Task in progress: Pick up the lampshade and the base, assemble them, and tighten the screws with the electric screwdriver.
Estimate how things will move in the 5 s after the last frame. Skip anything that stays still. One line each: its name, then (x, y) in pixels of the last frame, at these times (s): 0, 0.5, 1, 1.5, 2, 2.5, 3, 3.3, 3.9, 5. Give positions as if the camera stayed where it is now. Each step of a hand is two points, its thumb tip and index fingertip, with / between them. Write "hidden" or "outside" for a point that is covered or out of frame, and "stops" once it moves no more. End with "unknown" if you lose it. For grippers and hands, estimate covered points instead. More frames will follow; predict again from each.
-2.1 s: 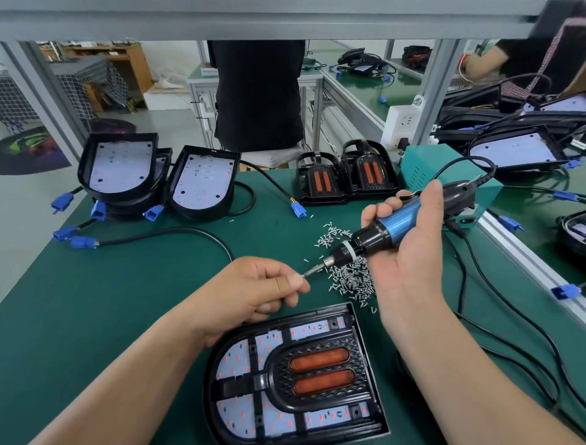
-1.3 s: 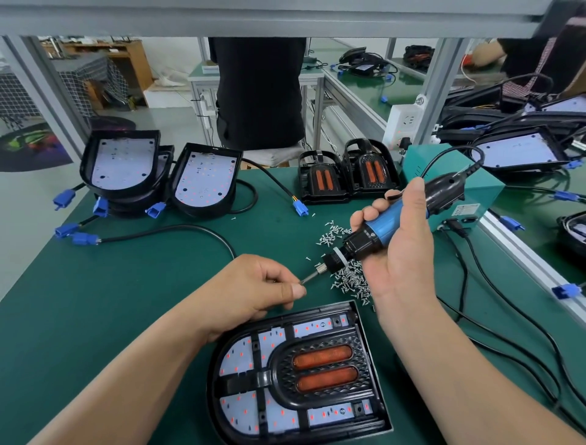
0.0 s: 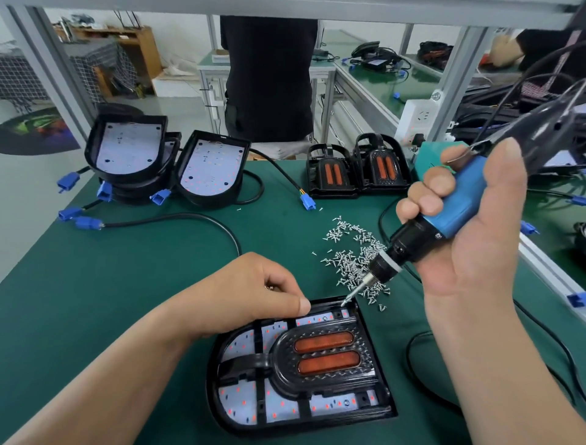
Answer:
blue and black electric screwdriver: (455, 202) (441, 205) (426, 213) (418, 215) (409, 214) (398, 222) (438, 213) (424, 218) (425, 218) (410, 216)
black lamp assembly with orange reflectors: (300, 365) (300, 365) (302, 365) (306, 365) (307, 366) (306, 363) (307, 383) stops
small silver screw: (343, 304) (339, 310) (341, 315) hidden hidden hidden hidden hidden hidden hidden
small silver screw: hidden hidden hidden hidden hidden hidden hidden (269, 281) hidden (304, 277)
left hand: (310, 306)/(300, 312) (311, 305)/(301, 311) (310, 307)/(298, 314) (308, 310)/(292, 319) (309, 311)/(294, 319) (310, 310)/(294, 318) (289, 275)/(301, 291) (273, 268)/(286, 270) (298, 276)/(304, 283) (298, 289)/(305, 278)
right hand: (495, 152)/(448, 164) (461, 154)/(419, 169) (440, 164)/(390, 171) (427, 168)/(386, 179) (415, 169)/(381, 178) (391, 179)/(378, 191) (460, 169)/(436, 178) (441, 174)/(420, 186) (451, 173)/(426, 187) (446, 170)/(416, 182)

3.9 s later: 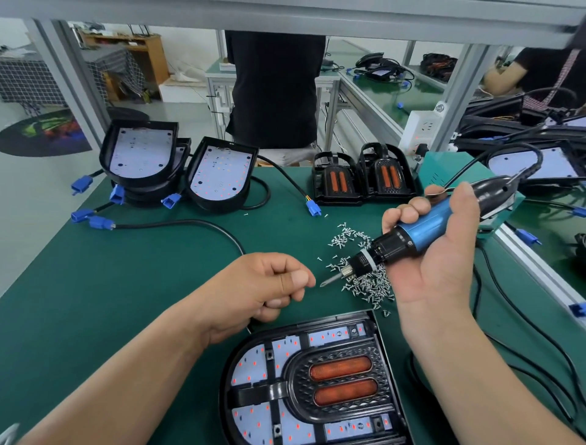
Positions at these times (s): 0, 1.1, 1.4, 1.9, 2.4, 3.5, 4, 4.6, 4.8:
blue and black electric screwdriver: (429, 226) (415, 224) (413, 225) (426, 223) (385, 237) (324, 263) (341, 267) (415, 219) (417, 218)
black lamp assembly with orange reflectors: (314, 385) (314, 385) (314, 385) (314, 385) (316, 377) (319, 379) (324, 380) (321, 370) (321, 370)
small silver screw: hidden (311, 281) (308, 280) (309, 289) (280, 336) hidden hidden hidden hidden
left hand: (306, 280)/(311, 287) (305, 293)/(312, 282) (304, 291)/(311, 277) (282, 302)/(282, 315) (277, 324)/(275, 329) (281, 318)/(269, 331) (288, 316)/(277, 329) (257, 277)/(279, 271) (268, 262)/(276, 266)
right hand: (455, 183)/(430, 196) (450, 181)/(421, 192) (449, 186)/(418, 199) (460, 180)/(426, 193) (403, 190)/(372, 199) (315, 241)/(308, 230) (333, 247)/(313, 215) (430, 178)/(412, 178) (431, 179)/(416, 182)

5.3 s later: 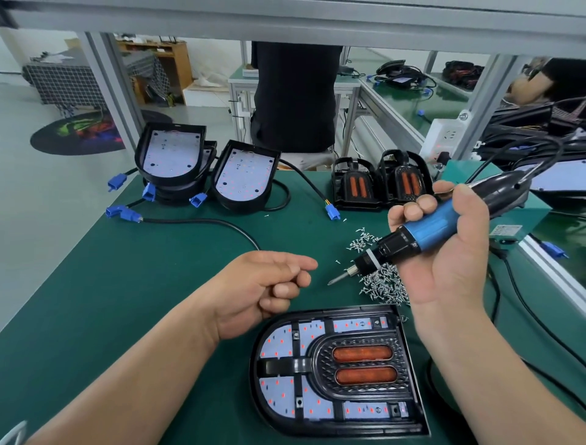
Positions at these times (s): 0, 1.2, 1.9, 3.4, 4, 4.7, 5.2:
blue and black electric screwdriver: (436, 227) (428, 226) (414, 229) (403, 247) (379, 265) (369, 292) (373, 281)
black lamp assembly with orange reflectors: (339, 370) (339, 370) (339, 370) (334, 344) (334, 347) (336, 361) (337, 358)
small silver screw: hidden (318, 286) (315, 289) (304, 365) (290, 383) hidden hidden
left hand: (297, 273)/(312, 273) (315, 294)/(324, 286) (310, 293)/(321, 281) (298, 303)/(296, 308) (300, 304)/(297, 309) (305, 308)/(297, 316) (304, 307)/(293, 316)
right hand: (447, 188)/(436, 192) (445, 186)/(432, 195) (441, 189)/(414, 202) (424, 198)/(386, 213) (391, 225)/(353, 227) (359, 270)/(339, 263) (377, 252)/(337, 238)

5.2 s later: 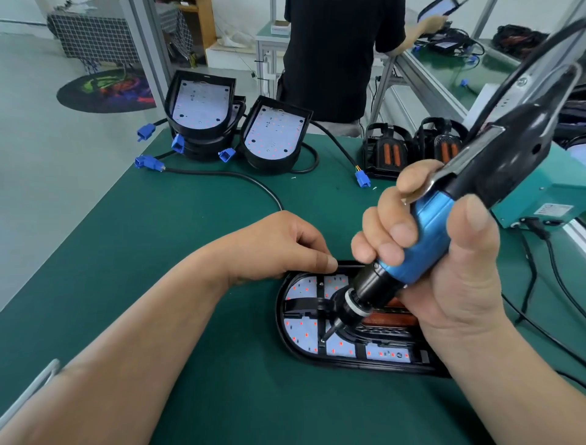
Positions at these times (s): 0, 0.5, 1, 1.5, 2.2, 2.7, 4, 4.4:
blue and black electric screwdriver: (427, 233) (475, 198) (475, 197) (487, 193) (474, 195) (457, 197) hidden hidden
black lamp assembly with orange reflectors: (363, 317) (360, 323) (360, 323) (360, 323) (360, 323) (360, 323) (358, 310) (355, 303)
left hand: (331, 267)/(321, 274) (310, 236)/(326, 237) (324, 229)/(340, 238) (334, 244)/(342, 241) (335, 249)/(346, 245) (335, 250)/(342, 249) (345, 262)/(328, 271) (341, 254)/(329, 262)
right hand: (440, 198)/(386, 189) (508, 155)/(473, 163) (513, 152)/(480, 166) (533, 146)/(497, 162) (516, 150)/(484, 165) (506, 154)/(465, 170) unknown

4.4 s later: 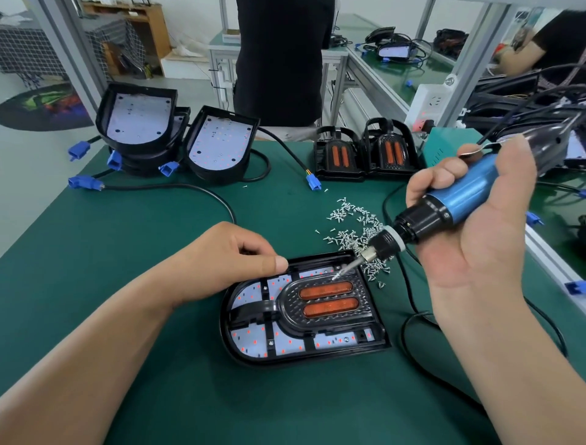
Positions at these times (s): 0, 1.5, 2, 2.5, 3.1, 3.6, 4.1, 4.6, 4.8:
blue and black electric screwdriver: hidden hidden (486, 241) (477, 223) (486, 218) (441, 243) (435, 247) (455, 244) (455, 244)
left hand: (285, 261)/(277, 270) (290, 263)/(276, 273) (292, 263)/(275, 274) (292, 263)/(276, 273) (291, 267)/(274, 276) (296, 262)/(273, 275) (228, 210)/(214, 236) (231, 241)/(228, 238) (226, 246)/(221, 247)

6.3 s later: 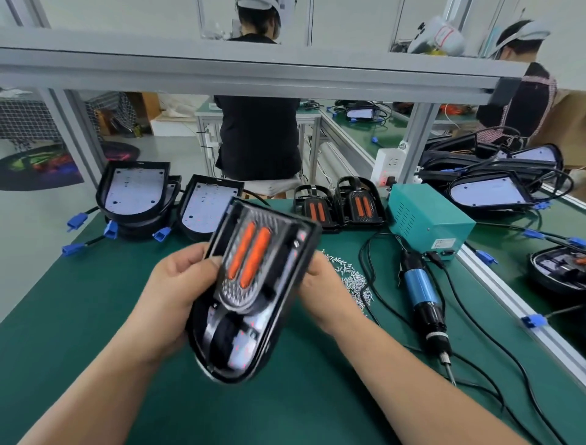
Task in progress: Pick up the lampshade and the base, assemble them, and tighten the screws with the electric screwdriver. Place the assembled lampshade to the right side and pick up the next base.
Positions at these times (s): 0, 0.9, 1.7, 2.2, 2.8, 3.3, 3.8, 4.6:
black lamp assembly with orange reflectors: (252, 286) (252, 263) (340, 250) (569, 235) outside outside outside hidden
left hand: (225, 266)/(235, 268) (223, 260)/(212, 274) (222, 252)/(255, 272) (230, 258)/(250, 279) (231, 260)/(248, 284) (237, 259)/(252, 285) (236, 259)/(254, 281) (248, 269)/(261, 291)
right hand: (278, 269)/(266, 262) (287, 235)/(270, 265) (363, 242)/(350, 226) outside outside outside outside (538, 256)/(532, 254)

